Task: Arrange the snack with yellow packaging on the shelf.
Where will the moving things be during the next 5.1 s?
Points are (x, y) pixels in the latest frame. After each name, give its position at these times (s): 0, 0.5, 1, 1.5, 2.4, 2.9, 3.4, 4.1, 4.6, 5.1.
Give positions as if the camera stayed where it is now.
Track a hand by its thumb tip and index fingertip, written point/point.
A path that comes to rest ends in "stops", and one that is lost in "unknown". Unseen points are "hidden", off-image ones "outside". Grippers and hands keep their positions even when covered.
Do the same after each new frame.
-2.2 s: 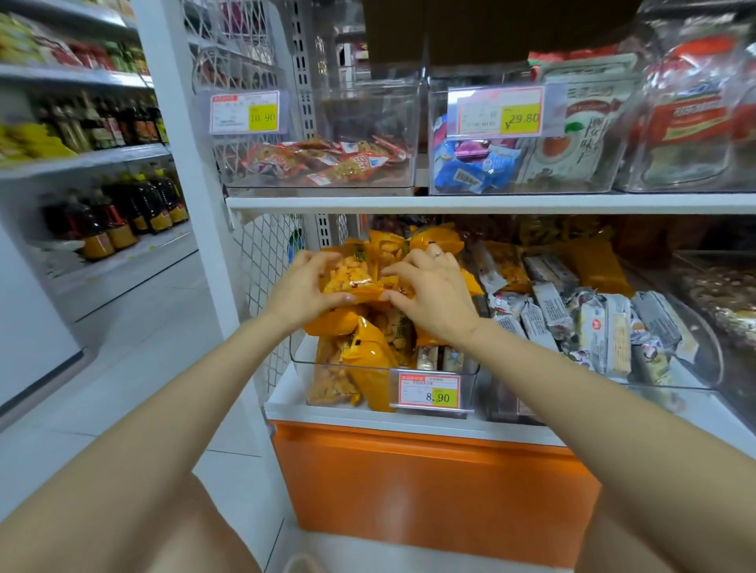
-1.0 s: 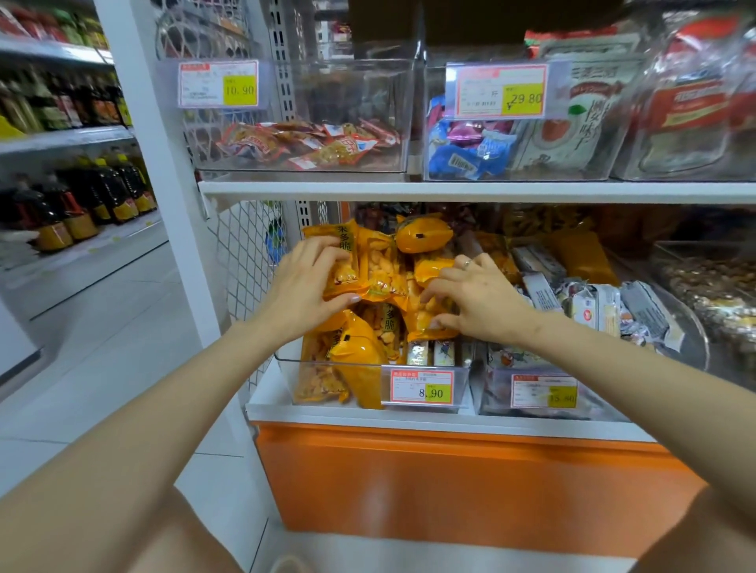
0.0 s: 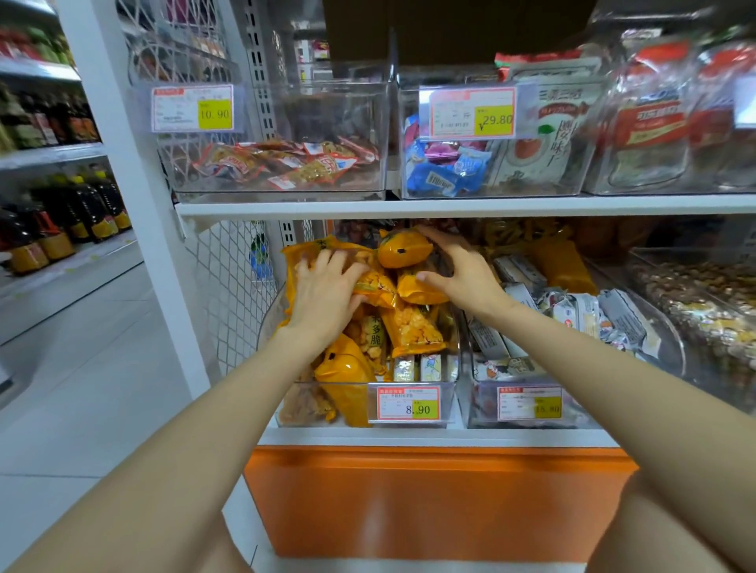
yellow snack packet: (412, 330) (412, 330) (412, 330) (412, 330) (405, 330) (394, 338) (394, 347) (364, 347) (378, 356) (378, 356)
left hand: (361, 292)/(363, 261) (360, 270)/(359, 249) (364, 273)/(373, 221) (406, 287)/(391, 233) (410, 281)/(389, 236) (409, 280)/(389, 237) (408, 282)/(389, 236) (410, 284)/(389, 239) stops
right hand: (417, 274)/(421, 227) (426, 261)/(424, 238) (431, 263)/(425, 246) (424, 296)/(434, 240) (427, 363)/(379, 324) (416, 350)/(368, 338) (413, 371)/(378, 328) (371, 360)/(368, 324) (412, 375)/(387, 335) (438, 371)/(400, 349)

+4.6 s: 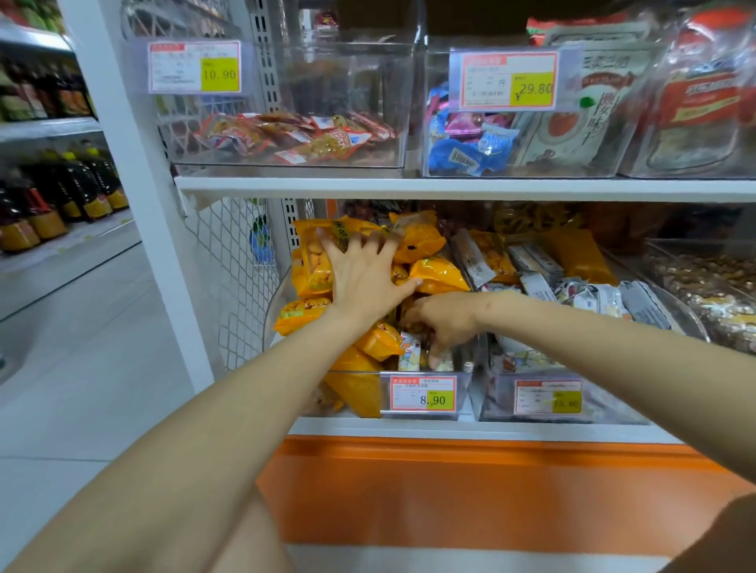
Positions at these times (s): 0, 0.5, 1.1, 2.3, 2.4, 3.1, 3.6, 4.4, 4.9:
pair of white snack bars: (423, 354) (430, 357) (433, 350) (558, 244) (554, 249) (518, 275) stops
yellow snack packet: (378, 340) (378, 340) (378, 340) (378, 340) (378, 340) (378, 340) (387, 345) (393, 356) (403, 356)
left hand: (421, 276)/(399, 229) (422, 274)/(399, 224) (423, 270)/(399, 221) (424, 276)/(399, 225) (425, 278)/(401, 227) (414, 283)/(400, 229) (399, 279)/(397, 232) (373, 269)/(392, 240) unknown
right hand: (423, 365)/(397, 323) (451, 361)/(410, 338) (429, 364)/(408, 341) (572, 248)/(585, 224) (566, 259)/(582, 232) (515, 295)/(501, 268) (393, 364)/(372, 315) (397, 340)/(333, 327) unknown

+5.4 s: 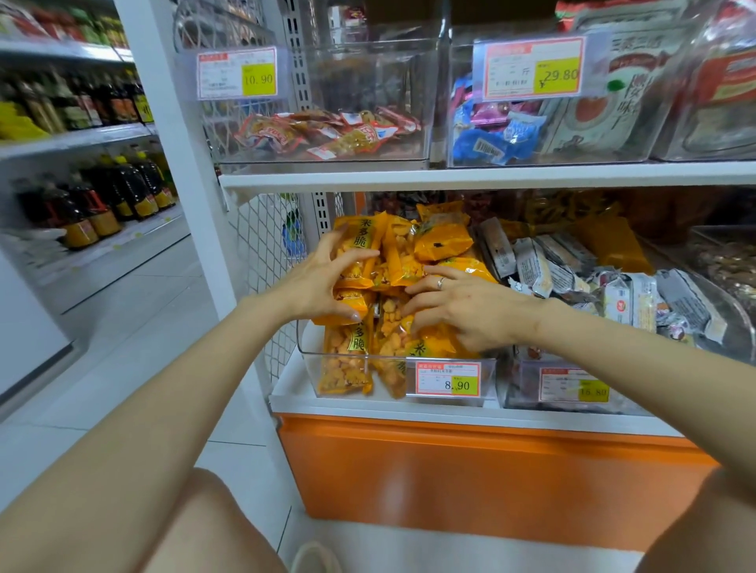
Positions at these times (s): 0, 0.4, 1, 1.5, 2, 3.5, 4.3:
yellow snack packet: (358, 249) (361, 249) (403, 240) (449, 257) (475, 254) (533, 241) (530, 244)
left hand: (363, 319)/(379, 249) (371, 292)/(380, 256) (395, 285)/(422, 242) (392, 303)/(389, 241) (357, 317)/(352, 273) (448, 332)/(454, 303) (430, 337)/(432, 298)
right hand: (443, 326)/(408, 326) (421, 339)/(398, 326) (479, 252)/(462, 224) (481, 267)/(472, 229) (497, 273)/(501, 231) (550, 260)/(574, 213) (549, 260)/(567, 214)

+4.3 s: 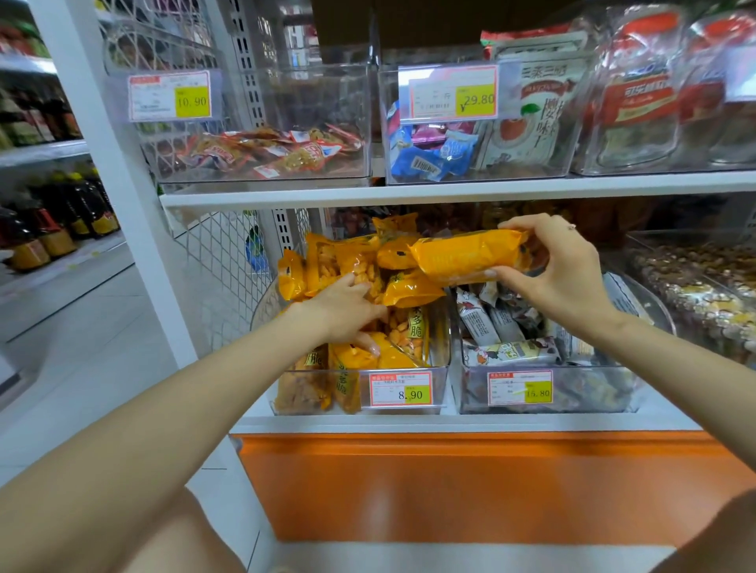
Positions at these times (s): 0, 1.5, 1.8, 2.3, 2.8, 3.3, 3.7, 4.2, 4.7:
yellow snack packet: (348, 373) (362, 360) (356, 362) (363, 361) (336, 364) stops
yellow snack packet: (390, 354) (413, 349) stops
yellow snack packet: (470, 255) (471, 259) (470, 260) (463, 258) (372, 265) (362, 264) (397, 243) (378, 258) (378, 258)
yellow snack packet: (320, 262) (320, 262) (320, 262) (320, 262) (320, 262) (319, 264) (290, 257) (273, 257) (346, 262)
left hand: (384, 348)/(388, 309) (358, 371)/(388, 333) (354, 364)/(382, 341) (371, 349)/(359, 300) (352, 290)/(309, 249) (318, 273)/(311, 252) (281, 253)/(272, 237) (253, 256)/(244, 239) (330, 245)/(326, 235)
right hand: (488, 270)/(502, 226) (485, 273)/(500, 229) (485, 275)/(499, 229) (480, 271)/(494, 225) (376, 275)/(378, 236) (371, 266)/(389, 237) (408, 248)/(440, 216) (347, 320)/(353, 300) (368, 284)/(365, 245)

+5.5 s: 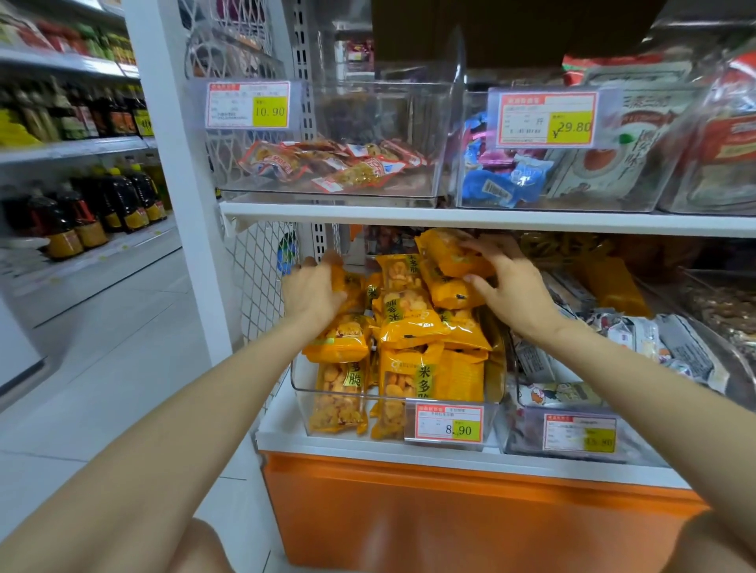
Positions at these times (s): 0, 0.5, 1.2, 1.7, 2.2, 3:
yellow snack packet: (454, 253) (469, 255) (463, 258) (459, 263) (452, 272) (460, 260)
yellow snack packet: (338, 278) (411, 269) (445, 325) (474, 350) (464, 367) (464, 367)
yellow snack packet: (339, 340) (339, 340) (339, 340) (339, 340) (332, 321) (321, 289)
left hand: (346, 286)/(334, 259) (402, 288)/(407, 251) (455, 343)/(474, 328) (473, 392)/(483, 323) (435, 352)/(443, 300) (318, 299)/(314, 280)
right hand: (465, 275)/(461, 238) (489, 272)/(481, 241) (487, 277)/(479, 247) (475, 277)/(467, 247) (445, 307)/(433, 265) (381, 331)/(371, 259)

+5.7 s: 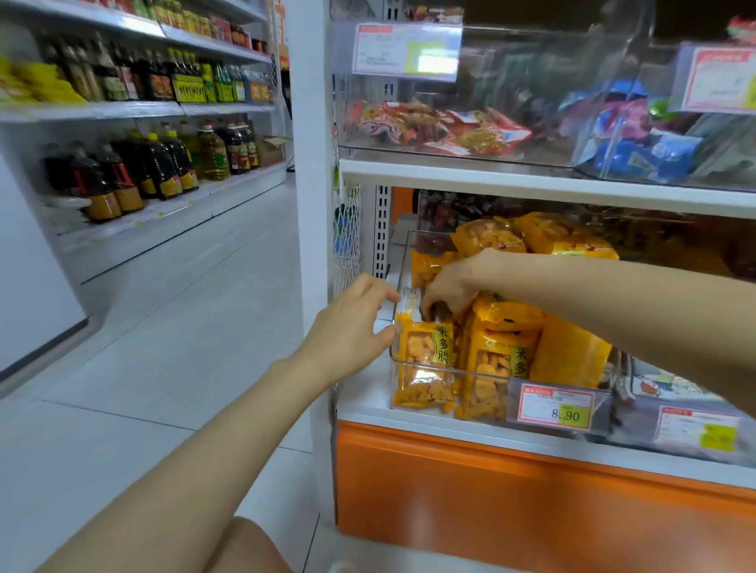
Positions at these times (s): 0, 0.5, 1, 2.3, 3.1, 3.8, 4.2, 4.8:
white snack bar: hidden hidden (434, 282) (565, 310) (587, 314) (557, 329) (603, 338) (612, 337)
white snack bar: hidden hidden hidden hidden hidden (551, 288) (594, 300) (605, 298)
yellow snack packet: (488, 237) (488, 237) (488, 237) (488, 237) (488, 237) (488, 237) (493, 250) (502, 248)
left hand: (403, 321)/(400, 293) (404, 317)/(403, 291) (413, 300)/(415, 281) (424, 315)/(420, 303) (423, 274)/(430, 263) (517, 317)/(520, 291) (509, 285)/(501, 242) (547, 233)/(515, 221)

